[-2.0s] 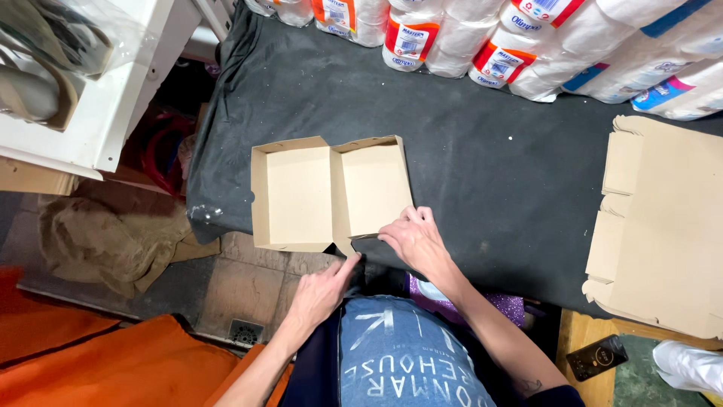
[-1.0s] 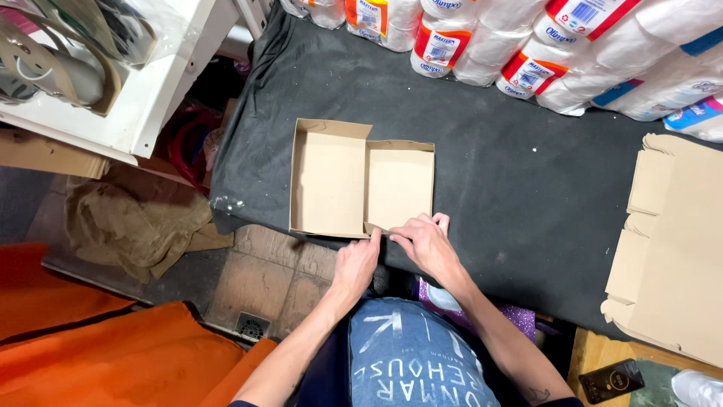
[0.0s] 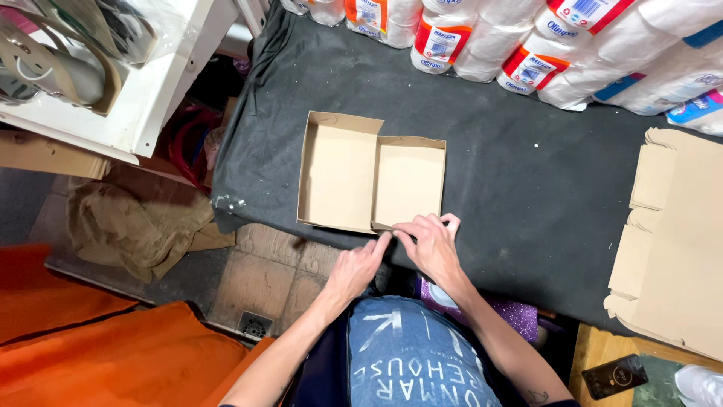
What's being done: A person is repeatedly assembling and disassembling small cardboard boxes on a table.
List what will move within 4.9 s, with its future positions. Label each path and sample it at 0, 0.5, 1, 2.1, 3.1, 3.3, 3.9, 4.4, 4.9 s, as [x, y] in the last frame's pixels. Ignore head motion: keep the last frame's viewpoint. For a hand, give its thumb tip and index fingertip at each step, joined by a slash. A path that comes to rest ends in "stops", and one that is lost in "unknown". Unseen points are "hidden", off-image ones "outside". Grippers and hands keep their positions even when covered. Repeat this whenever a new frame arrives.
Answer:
small brown cardboard box: [373, 177] [372, 180] [406, 190] [399, 191] [396, 197] [405, 194] [399, 185] [395, 180] [395, 178]
left hand: [371, 252]/[380, 237] [326, 213]/[307, 206] [395, 250]/[406, 220] [393, 252]/[382, 232] [398, 255]/[366, 222] [401, 248]/[369, 201] [400, 216]/[377, 176] [392, 205]/[369, 165] [386, 195]/[361, 157]
right hand: [395, 234]/[394, 232] [410, 245]/[407, 241] [472, 197]/[478, 189] [441, 176]/[450, 174] [457, 181]/[456, 180] [461, 190]/[454, 174] [402, 212]/[408, 191] [401, 200]/[409, 196] [409, 202]/[407, 191]

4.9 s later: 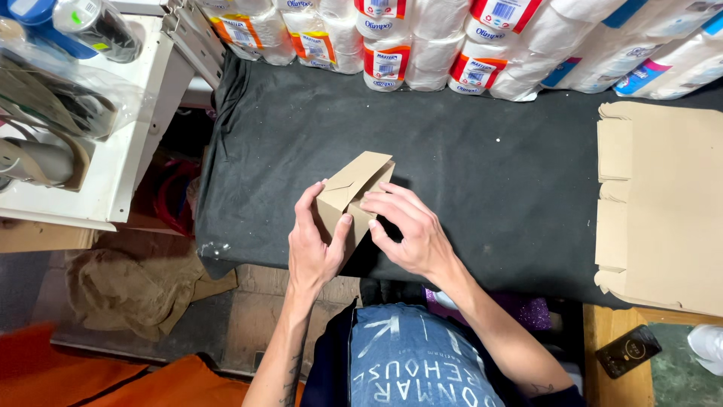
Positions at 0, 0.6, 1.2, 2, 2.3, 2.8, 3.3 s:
small brown cardboard box: [354, 200] [349, 201] [344, 209] [370, 259] [367, 265] [355, 271] [364, 252]
left hand: [349, 218]/[319, 186] [339, 212]/[311, 182] [334, 212]/[308, 183] [348, 203]/[353, 189] [345, 202]/[352, 188] [355, 194]/[367, 190] [374, 223]/[359, 208]
right hand: [370, 220]/[366, 211] [371, 220]/[355, 204] [354, 241]/[341, 216] [368, 234]/[358, 212] [376, 249]/[365, 212] [379, 225]/[368, 211] [390, 240]/[387, 217]

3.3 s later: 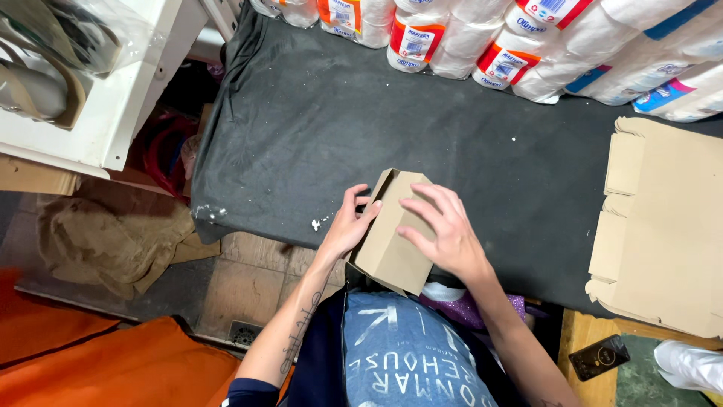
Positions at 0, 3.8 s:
small brown cardboard box: [393, 232] outside
flat die-cut cardboard box blank: [662, 226] [638, 216]
left hand: [384, 205]/[368, 189] [414, 256]/[421, 261]
right hand: [401, 225]/[402, 201] [692, 308]/[698, 325]

